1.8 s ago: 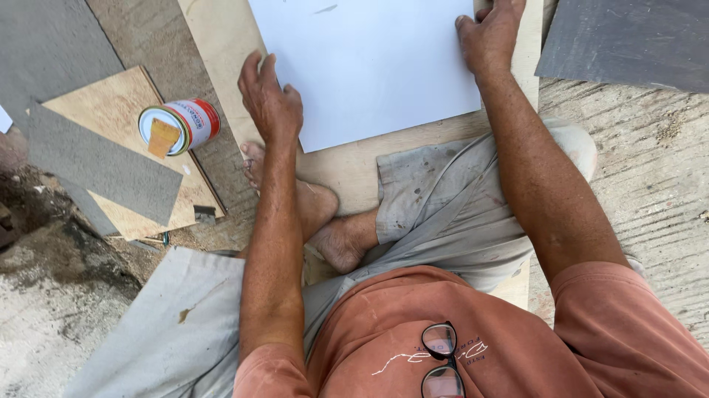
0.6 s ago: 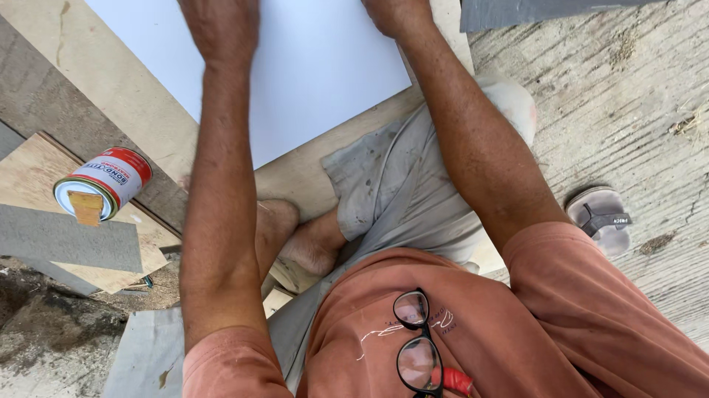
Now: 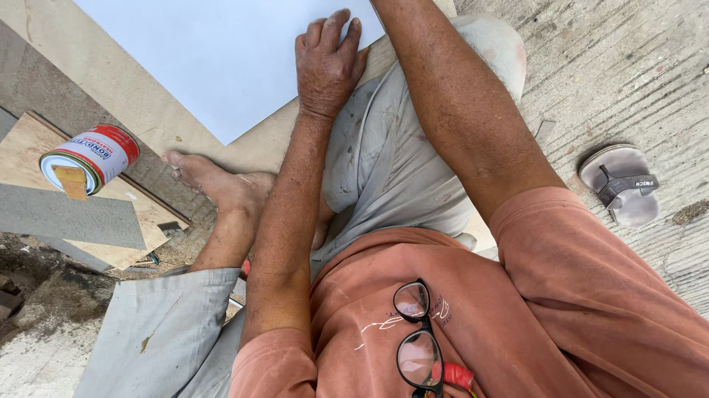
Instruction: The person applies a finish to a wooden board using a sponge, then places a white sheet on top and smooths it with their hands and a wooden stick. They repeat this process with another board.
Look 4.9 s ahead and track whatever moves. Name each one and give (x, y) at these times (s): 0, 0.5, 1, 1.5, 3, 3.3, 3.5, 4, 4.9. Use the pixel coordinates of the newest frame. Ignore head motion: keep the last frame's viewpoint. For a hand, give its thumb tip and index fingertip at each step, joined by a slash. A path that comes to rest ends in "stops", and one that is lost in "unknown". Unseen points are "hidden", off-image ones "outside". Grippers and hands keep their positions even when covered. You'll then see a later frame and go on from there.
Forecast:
left hand: (369, 53)/(357, 20) (258, 27)/outside outside outside (209, 3)/outside (276, 54)/(212, 16) (315, 27)/outside (283, 44)/(223, 16) (261, 23)/outside

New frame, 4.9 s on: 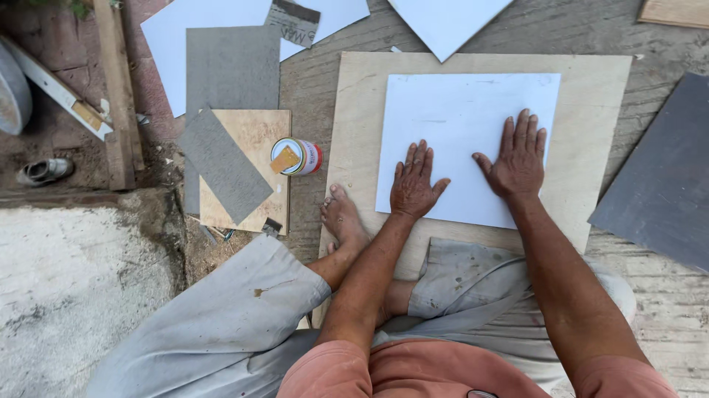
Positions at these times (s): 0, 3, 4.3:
right hand: (471, 152)/(512, 114) (450, 168)/(461, 140) (427, 166)/(441, 128)

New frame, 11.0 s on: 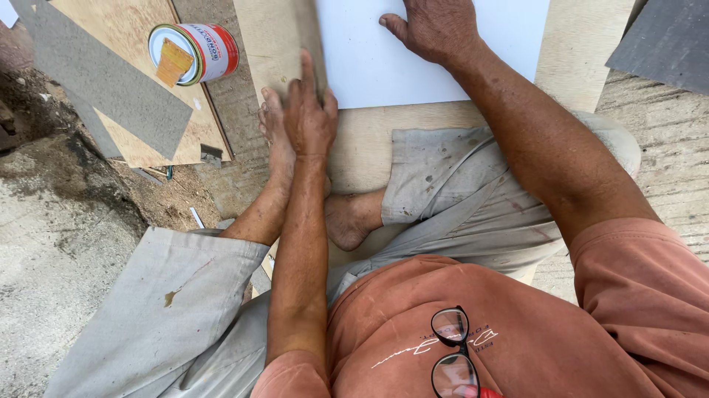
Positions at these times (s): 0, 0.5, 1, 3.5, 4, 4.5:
wooden stick: (310, 44) (299, 5) outside (383, 59) (301, 47) outside
left hand: (324, 88)/(292, 51) (312, 56)/(284, 9) (307, 27)/outside (373, 135)/(366, 96) (316, 118)/(287, 91) (308, 38)/outside

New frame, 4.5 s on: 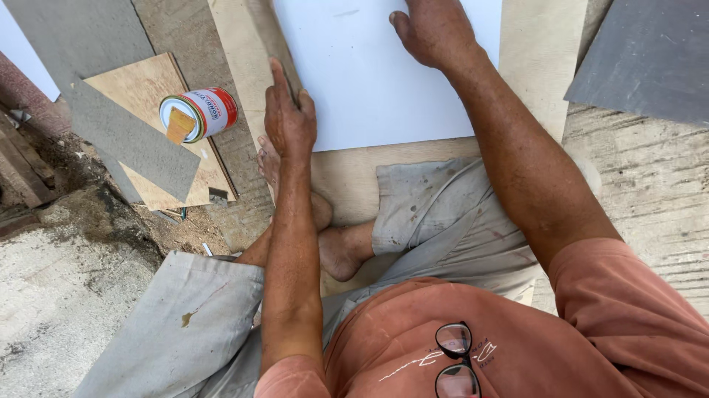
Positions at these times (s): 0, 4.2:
wooden stick: (277, 50) (278, 73)
left hand: (298, 91)/(262, 57) (312, 135)/(280, 109)
right hand: (394, 17)/outside (389, 50)/outside

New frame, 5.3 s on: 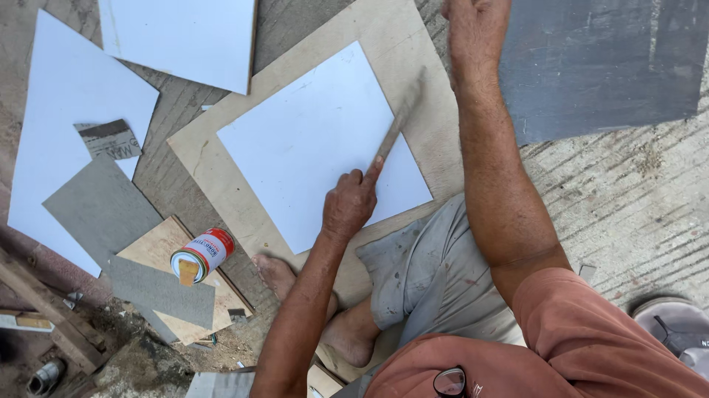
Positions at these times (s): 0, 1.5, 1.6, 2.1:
wooden stick: (395, 130) (249, 202) (248, 199) (226, 216)
white laminated board: (179, 33) hidden (241, 78) (329, 138)
left hand: (368, 181)/(371, 150) (280, 214)/(265, 209) (275, 210)/(261, 204) (279, 242)/(245, 239)

